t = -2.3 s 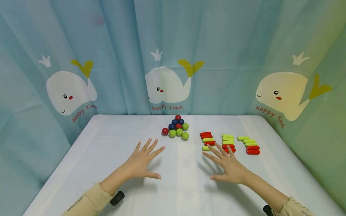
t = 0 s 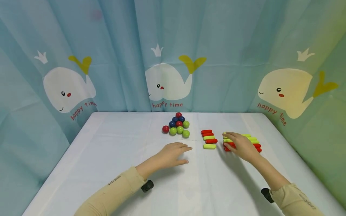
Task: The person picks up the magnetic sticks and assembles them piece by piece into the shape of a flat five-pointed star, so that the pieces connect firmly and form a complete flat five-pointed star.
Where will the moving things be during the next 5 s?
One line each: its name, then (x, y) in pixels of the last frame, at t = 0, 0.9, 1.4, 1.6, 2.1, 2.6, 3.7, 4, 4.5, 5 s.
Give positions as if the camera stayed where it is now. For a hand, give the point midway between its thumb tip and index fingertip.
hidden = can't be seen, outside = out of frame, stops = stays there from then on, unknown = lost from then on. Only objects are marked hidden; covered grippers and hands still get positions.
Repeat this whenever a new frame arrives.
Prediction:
yellow-green magnetic stick: (209, 146) (209, 146) (211, 147) (211, 146) (210, 150) (208, 153) (184, 153) (175, 152) (170, 154) (168, 154)
left hand: (197, 156) (214, 148) (218, 147) (216, 149) (215, 149) (213, 154) (191, 154) (184, 154) (178, 156) (176, 156)
right hand: (231, 141) (241, 136) (239, 135) (238, 135) (235, 135) (233, 135) (216, 136) (208, 137) (198, 135) (194, 132)

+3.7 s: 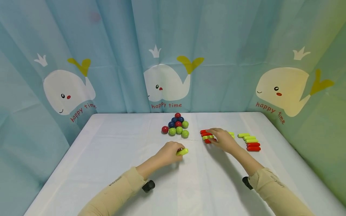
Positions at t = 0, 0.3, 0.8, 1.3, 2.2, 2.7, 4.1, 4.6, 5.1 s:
yellow-green magnetic stick: (183, 152) (174, 152) (169, 154) (167, 154) (168, 156) (169, 154) (168, 146) (168, 146) (167, 151)
green magnetic ball: (185, 134) (185, 134) (185, 134) (185, 134) (185, 134) (186, 134) (180, 133) (175, 136) (171, 141)
left hand: (190, 154) (183, 153) (178, 155) (176, 155) (176, 158) (178, 156) (177, 146) (176, 147) (175, 149)
right hand: (215, 136) (207, 136) (197, 135) (193, 131) (191, 133) (193, 134) (185, 130) (182, 134) (179, 138)

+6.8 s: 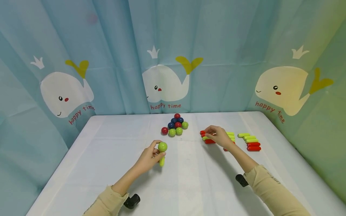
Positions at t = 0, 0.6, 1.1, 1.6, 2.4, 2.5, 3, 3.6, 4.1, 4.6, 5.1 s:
yellow-green magnetic stick: (206, 138) (206, 138) (206, 138) (206, 139) (205, 137) (205, 136) (202, 135) (189, 137) (178, 142) (172, 143) (170, 143)
right hand: (212, 134) (217, 137) (215, 138) (214, 139) (214, 138) (213, 138) (208, 136) (195, 137) (184, 141) (179, 141) (180, 135)

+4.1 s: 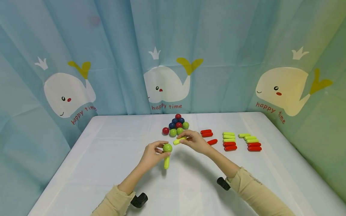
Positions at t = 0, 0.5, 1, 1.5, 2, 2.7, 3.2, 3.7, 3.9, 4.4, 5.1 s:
yellow-green magnetic stick: (167, 162) (166, 163) (164, 163) (161, 163) (162, 162) (161, 162) (161, 162) (162, 162) (163, 164) (163, 168) (159, 173)
green magnetic ball: (168, 148) (165, 149) (162, 150) (159, 149) (160, 149) (159, 149) (159, 149) (159, 150) (159, 152) (158, 157) (154, 162)
yellow-green magnetic stick: (179, 141) (174, 143) (171, 142) (168, 142) (169, 142) (168, 142) (168, 142) (167, 143) (166, 144) (165, 149) (160, 154)
green magnetic ball: (180, 131) (180, 131) (180, 131) (180, 131) (180, 131) (183, 133) (179, 133) (174, 136) (173, 137) (171, 141) (164, 146)
left hand: (176, 148) (174, 150) (170, 151) (168, 150) (169, 149) (168, 148) (167, 149) (168, 149) (167, 152) (167, 156) (162, 163)
right hand: (185, 140) (180, 141) (181, 135) (186, 133) (188, 132) (188, 134) (185, 130) (180, 133) (178, 135) (178, 142) (171, 146)

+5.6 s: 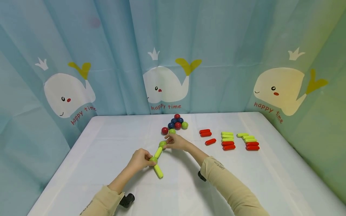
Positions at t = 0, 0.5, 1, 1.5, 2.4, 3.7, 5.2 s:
yellow-green magnetic stick: (158, 171) (158, 172) (159, 172) (159, 172) (159, 171) (161, 166) (164, 163)
red magnetic ball: (164, 131) (164, 131) (164, 130) (164, 131) (166, 130) (174, 161) (174, 164)
left hand: (161, 162) (161, 162) (167, 170) (166, 172) (165, 173) (167, 167) (164, 163)
right hand: (171, 143) (169, 137) (169, 131) (170, 133) (171, 131) (180, 162) (181, 164)

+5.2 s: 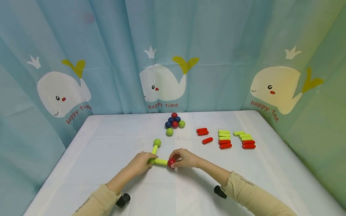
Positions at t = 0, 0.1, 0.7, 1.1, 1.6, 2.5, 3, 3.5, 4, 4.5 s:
green magnetic ball: (152, 161) (152, 161) (150, 161) (149, 160) (148, 159) stops
red magnetic ball: (171, 163) (171, 163) (171, 163) (169, 164) (170, 164) (166, 168) stops
red magnetic stick: (208, 140) (208, 140) (208, 140) (208, 140) (208, 140) (206, 140) (205, 139) (200, 143) (188, 150) (178, 159)
left hand: (161, 163) (161, 162) (161, 162) (160, 161) (176, 166) (173, 168) stops
right hand: (178, 163) (178, 163) (177, 163) (184, 159) (206, 144) (212, 142) (212, 141) (206, 144) (194, 152) (184, 162)

